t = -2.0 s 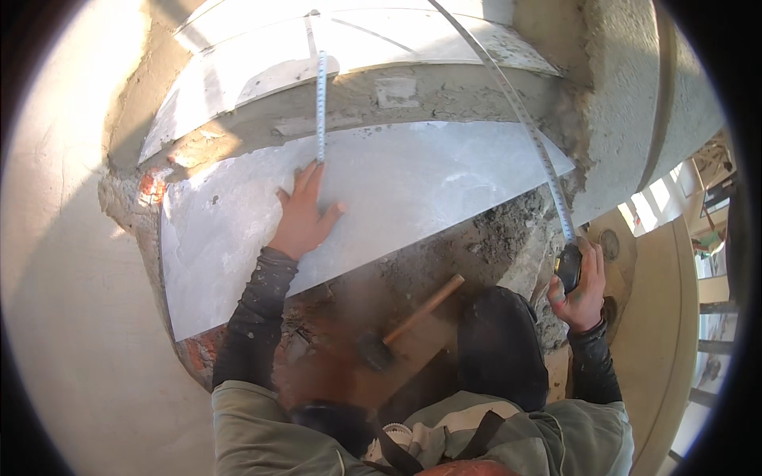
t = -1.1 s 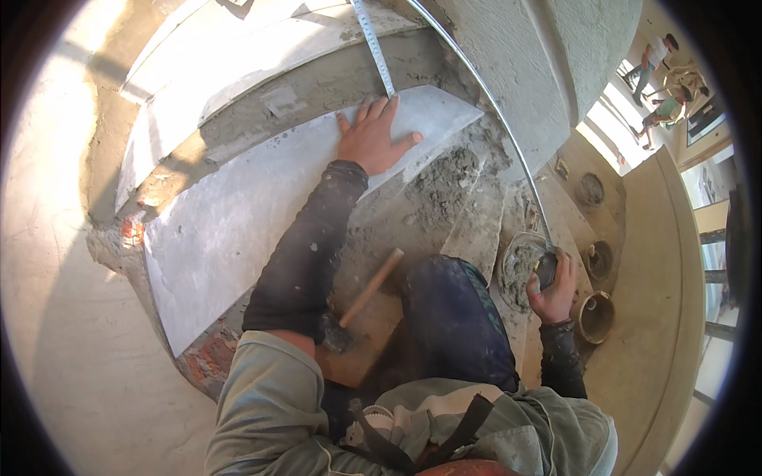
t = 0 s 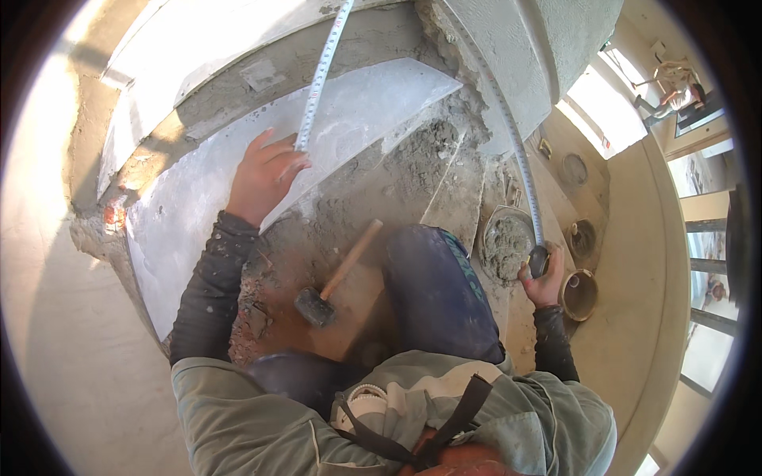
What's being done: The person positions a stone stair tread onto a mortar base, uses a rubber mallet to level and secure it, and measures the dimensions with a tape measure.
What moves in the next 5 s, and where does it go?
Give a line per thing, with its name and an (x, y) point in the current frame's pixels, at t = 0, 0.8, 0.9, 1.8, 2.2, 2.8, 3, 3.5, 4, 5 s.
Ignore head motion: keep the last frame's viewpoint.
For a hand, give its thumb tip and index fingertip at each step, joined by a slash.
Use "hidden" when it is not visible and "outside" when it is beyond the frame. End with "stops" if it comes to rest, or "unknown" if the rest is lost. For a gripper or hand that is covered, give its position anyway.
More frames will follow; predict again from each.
yellow and black tape measure: (538, 261) (461, 268) (443, 276) (466, 185) (453, 199) stops
left hand: (303, 164)/(303, 152) (316, 309)/(325, 294) (344, 301)/(353, 279) (291, 397)/(274, 383) (251, 362)/(251, 358) (251, 298)/(231, 276) (231, 285)/(202, 262) (247, 286)/(220, 255) (260, 365)/(252, 357) (246, 263)/(211, 202)
right hand: (528, 265)/(543, 244) (460, 287)/(445, 233) (444, 295)/(426, 239) (461, 187)/(476, 167) (476, 198)/(477, 187) (445, 257)/(459, 242) (428, 267)/(437, 242) (432, 265)/(437, 234) (438, 267)/(440, 238) (427, 271)/(432, 242)

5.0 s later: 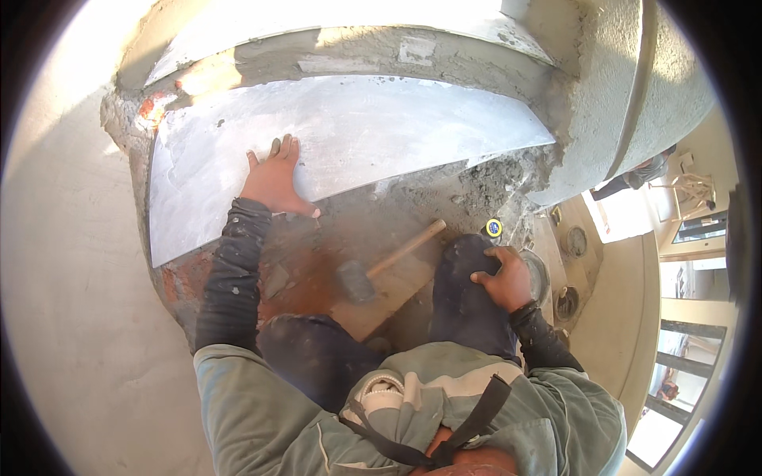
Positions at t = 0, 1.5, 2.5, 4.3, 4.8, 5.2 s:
left hand: (305, 215)/(292, 139) (286, 284)/(278, 236) (310, 352)/(293, 332) unknown
right hand: (478, 277)/(489, 254) (453, 288)/(480, 250) (456, 286)/(478, 241) unknown

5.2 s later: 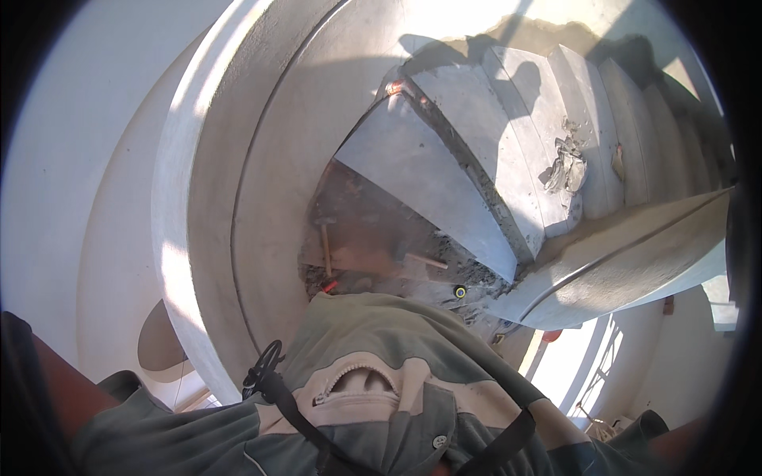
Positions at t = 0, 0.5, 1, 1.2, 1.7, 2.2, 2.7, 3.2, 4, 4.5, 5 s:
right hand: (416, 327)/(414, 307) (425, 376)/(411, 350) (471, 287)/(483, 273) (415, 363)/(423, 354) (471, 340)/(478, 336) (430, 375)/(436, 372) (486, 330)/(488, 328) (490, 321)/(490, 319) (444, 350)/(449, 350) (417, 389)/(418, 388) (404, 383)/(408, 384)

